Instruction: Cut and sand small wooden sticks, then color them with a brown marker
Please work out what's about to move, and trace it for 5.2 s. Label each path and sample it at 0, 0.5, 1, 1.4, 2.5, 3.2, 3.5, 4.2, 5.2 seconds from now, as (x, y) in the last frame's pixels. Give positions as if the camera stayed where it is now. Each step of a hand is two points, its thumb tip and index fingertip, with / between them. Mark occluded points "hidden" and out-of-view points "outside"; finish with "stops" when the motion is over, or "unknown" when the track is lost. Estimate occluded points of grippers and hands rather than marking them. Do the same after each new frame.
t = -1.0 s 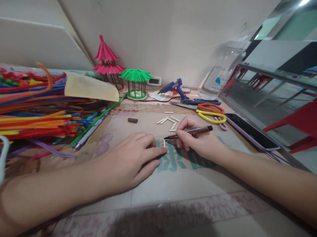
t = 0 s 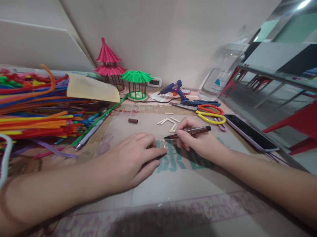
left hand: (159, 161)/(168, 154) (159, 162)/(168, 154) (159, 162)/(167, 142) (159, 162)/(167, 141) (159, 162)/(168, 142) (160, 162)/(168, 145) (159, 162)/(168, 155) (160, 162)/(170, 153) (159, 162)/(169, 150)
right hand: (174, 132)/(179, 134) (175, 134)/(181, 136) (174, 137)/(181, 138) (175, 137)/(181, 138) (175, 139)/(180, 140) (178, 132)/(184, 135) (177, 132)/(183, 135) (174, 132)/(181, 135) (175, 129)/(179, 131)

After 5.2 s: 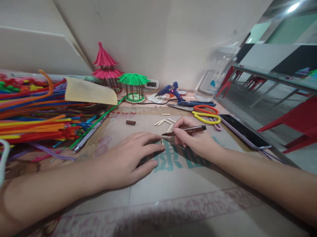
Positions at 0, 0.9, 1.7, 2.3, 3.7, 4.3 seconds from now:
brown marker: (184, 131) (181, 125) (179, 127) stops
right hand: (172, 130)/(176, 132) (173, 124)/(171, 126) (168, 125)/(174, 128) stops

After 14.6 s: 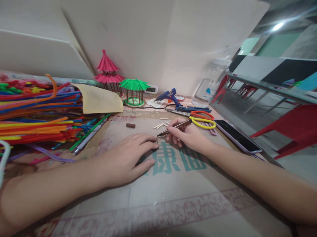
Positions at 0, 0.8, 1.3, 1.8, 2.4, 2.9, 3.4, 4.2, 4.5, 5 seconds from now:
left hand: (154, 160)/(160, 150) (154, 160)/(159, 150) (154, 160)/(159, 150) (154, 160)/(159, 150) (154, 160)/(159, 150) (153, 160)/(159, 150) (154, 160)/(159, 149) (155, 149)/(156, 142) stops
right hand: (166, 128)/(169, 130) (166, 128)/(170, 130) (166, 128)/(169, 130) (166, 128)/(170, 131) (165, 130)/(170, 132) (165, 131)/(170, 133) (165, 131)/(170, 133) (167, 130)/(169, 133) (165, 134)/(169, 135) (163, 136)/(167, 137)

